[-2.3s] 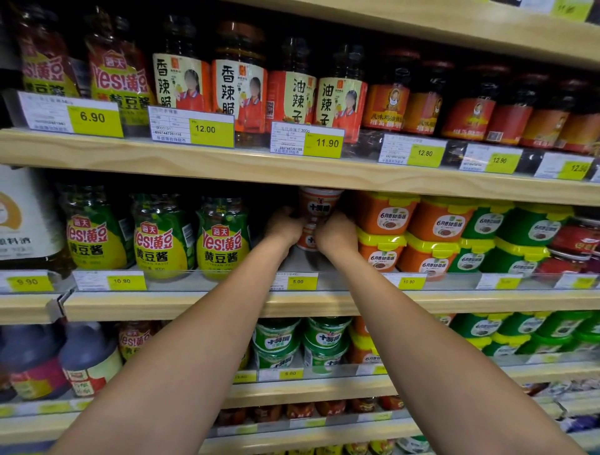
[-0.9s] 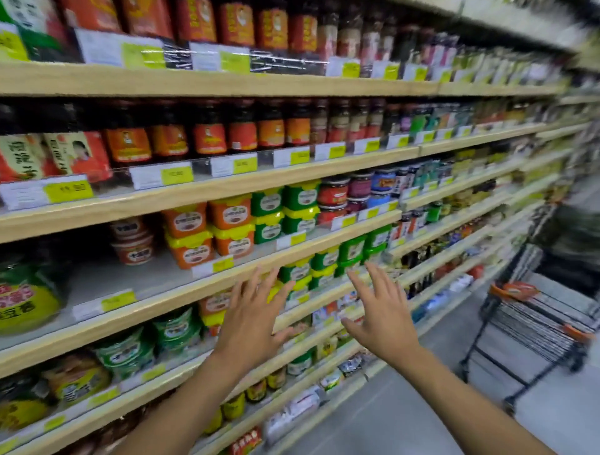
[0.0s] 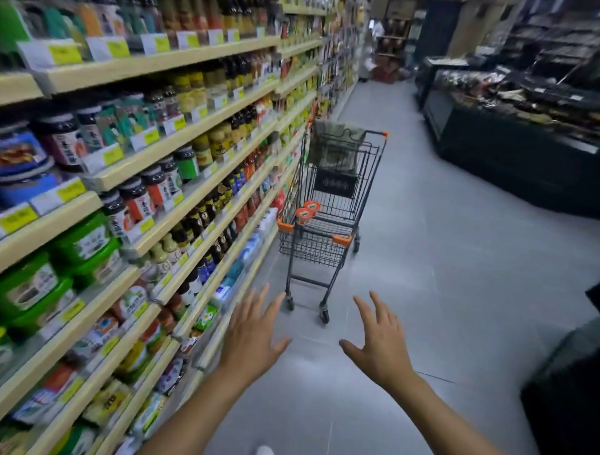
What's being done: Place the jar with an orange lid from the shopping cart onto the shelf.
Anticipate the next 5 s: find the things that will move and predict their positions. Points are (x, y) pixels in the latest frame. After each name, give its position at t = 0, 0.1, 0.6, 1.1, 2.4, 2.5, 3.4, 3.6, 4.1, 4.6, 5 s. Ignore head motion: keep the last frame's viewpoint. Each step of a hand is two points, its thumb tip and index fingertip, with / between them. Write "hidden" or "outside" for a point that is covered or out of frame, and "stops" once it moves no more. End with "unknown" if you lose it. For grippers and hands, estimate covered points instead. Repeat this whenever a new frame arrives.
orange-lidded sauce jar: (304, 216) (304, 216) (304, 216) (304, 216) (304, 216) (304, 216) (305, 217) (306, 214) (306, 213) (304, 210) (305, 201)
orange-lidded sauce jar: (312, 207) (312, 207) (312, 207) (312, 207) (312, 207) (312, 207) (321, 212) (327, 225) (325, 225) (321, 220) (322, 203)
left hand: (292, 333)/(280, 287) (299, 304)/(288, 265) (331, 233)/(323, 207) (334, 202)/(325, 184) (316, 206)/(302, 201) (316, 210)/(302, 206) (312, 217)/(298, 221) (311, 217)/(298, 215) (314, 213)/(298, 214) (313, 212)/(298, 211) (314, 200)/(298, 205)
right hand: (340, 338)/(356, 295) (347, 318)/(367, 280) (371, 247)/(390, 223) (377, 195)/(388, 178) (330, 196)/(322, 186) (327, 198)/(319, 189) (320, 207)/(320, 206) (335, 217)/(330, 217) (327, 226)/(322, 221) (324, 221)/(318, 215) (327, 206)/(317, 199)

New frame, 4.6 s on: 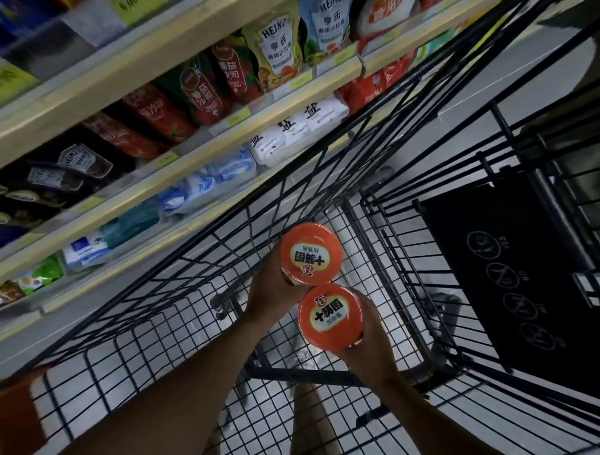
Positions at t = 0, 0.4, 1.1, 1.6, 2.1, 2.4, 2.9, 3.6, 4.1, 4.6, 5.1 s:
orange-lidded sauce jar: (310, 255) (298, 269) (87, 391) hidden hidden hidden hidden hidden hidden hidden hidden
orange-lidded sauce jar: (331, 317) (333, 349) outside hidden hidden hidden hidden hidden hidden hidden hidden
left hand: (326, 283)/(300, 235) (323, 305)/(281, 249) outside/(61, 317) unknown
right hand: (319, 343)/(343, 292) (323, 388)/(337, 313) outside/(244, 454) unknown

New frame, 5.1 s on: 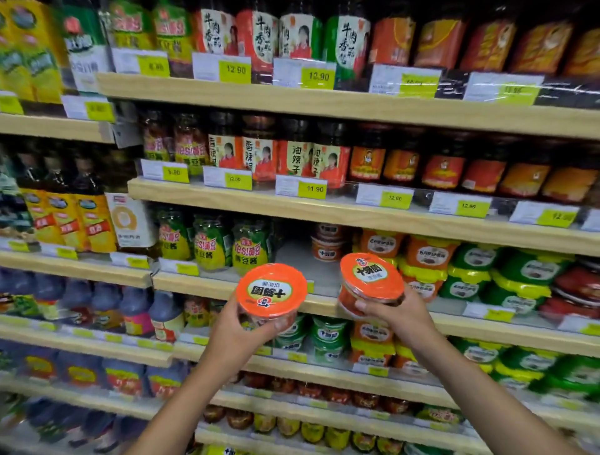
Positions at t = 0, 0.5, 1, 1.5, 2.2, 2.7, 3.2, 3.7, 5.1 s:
orange-lidded sauce jar: (271, 296) (241, 276) (231, 276) (238, 273) (298, 246) (321, 243) (323, 244) (319, 244) (325, 243)
orange-lidded sauce jar: (369, 283) (330, 257) (317, 254) (317, 258) (319, 271) stops
left hand: (285, 322)/(263, 288) (246, 301)/(243, 271) (235, 302)/(230, 269) (244, 298)/(238, 269) (307, 273)/(296, 239) (309, 253)/(318, 234) (312, 245)/(316, 229) (307, 244)/(315, 232) (312, 260)/(323, 247)
right hand: (356, 305)/(370, 279) (311, 263)/(345, 252) (298, 258)/(342, 249) (297, 263)/(344, 260) (318, 275)/(322, 248) (326, 251)/(336, 238) (331, 253)/(338, 239) (329, 253)/(326, 240) (387, 254)/(368, 255)

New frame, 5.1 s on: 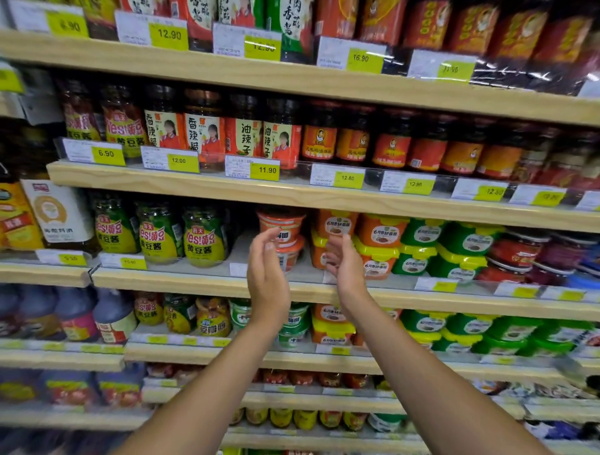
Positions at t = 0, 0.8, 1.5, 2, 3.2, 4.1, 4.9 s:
stack of orange tubs with yellow lids: (332, 235) (336, 240) (332, 240) (332, 240) (330, 244) stops
left hand: (267, 243)/(278, 230) (328, 251)/(320, 227) (323, 247)/(323, 224) (325, 251)/(328, 224) (331, 260)/(330, 227) (377, 267)/(370, 234) (378, 249)/(374, 230)
right hand: (343, 235)/(326, 237) (346, 245)/(343, 241) (347, 233)/(340, 227) (345, 232)/(333, 231) (343, 241)/(334, 230) (402, 247)/(387, 248) (393, 241)/(384, 231)

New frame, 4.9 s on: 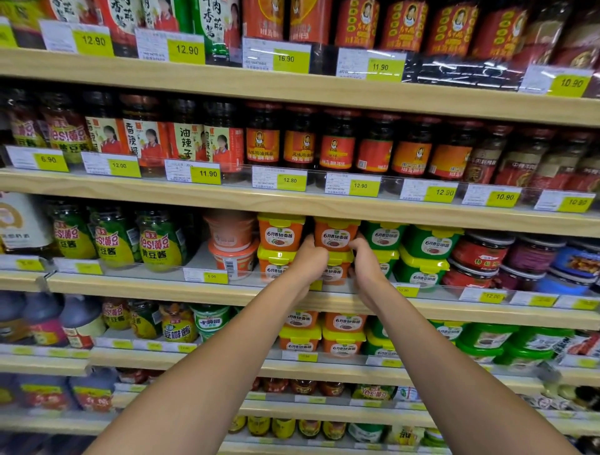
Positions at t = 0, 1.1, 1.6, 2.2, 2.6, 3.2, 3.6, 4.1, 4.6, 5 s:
left hand: (329, 253)/(329, 233) (243, 258)/(218, 236) (243, 259)/(216, 234) (241, 264)/(214, 233) (270, 292)/(261, 259) (400, 266)/(364, 237) (401, 259)/(355, 231) (399, 264)/(349, 233) (403, 271)/(349, 237) (404, 270)/(351, 238)
right hand: (346, 244)/(339, 234) (322, 270)/(341, 235) (324, 270)/(342, 234) (321, 270)/(339, 234) (366, 274)/(368, 257) (428, 270)/(456, 247) (412, 266)/(438, 242) (410, 265)/(445, 242) (407, 264)/(448, 239) (412, 266)/(450, 246)

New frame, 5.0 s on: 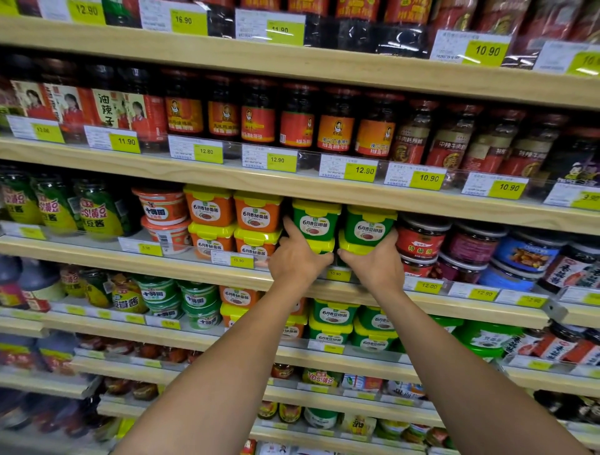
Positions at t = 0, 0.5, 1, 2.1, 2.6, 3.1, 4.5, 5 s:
stack of green tubs with yellow lids: (366, 242) (366, 242) (362, 241) (352, 242) stops
left hand: (333, 252)/(283, 217) (280, 252)/(272, 239) (252, 263)/(245, 236) (254, 269)/(247, 238) (289, 292)/(288, 246) (371, 300)/(371, 250) (426, 266)/(377, 224) (398, 269)/(393, 237)
right hand: (339, 248)/(385, 230) (340, 250)/(383, 231) (336, 249)/(378, 231) (328, 251)/(366, 228) (345, 278)/(388, 249) (407, 286)/(444, 256) (467, 266)/(488, 255) (444, 218)/(418, 225)

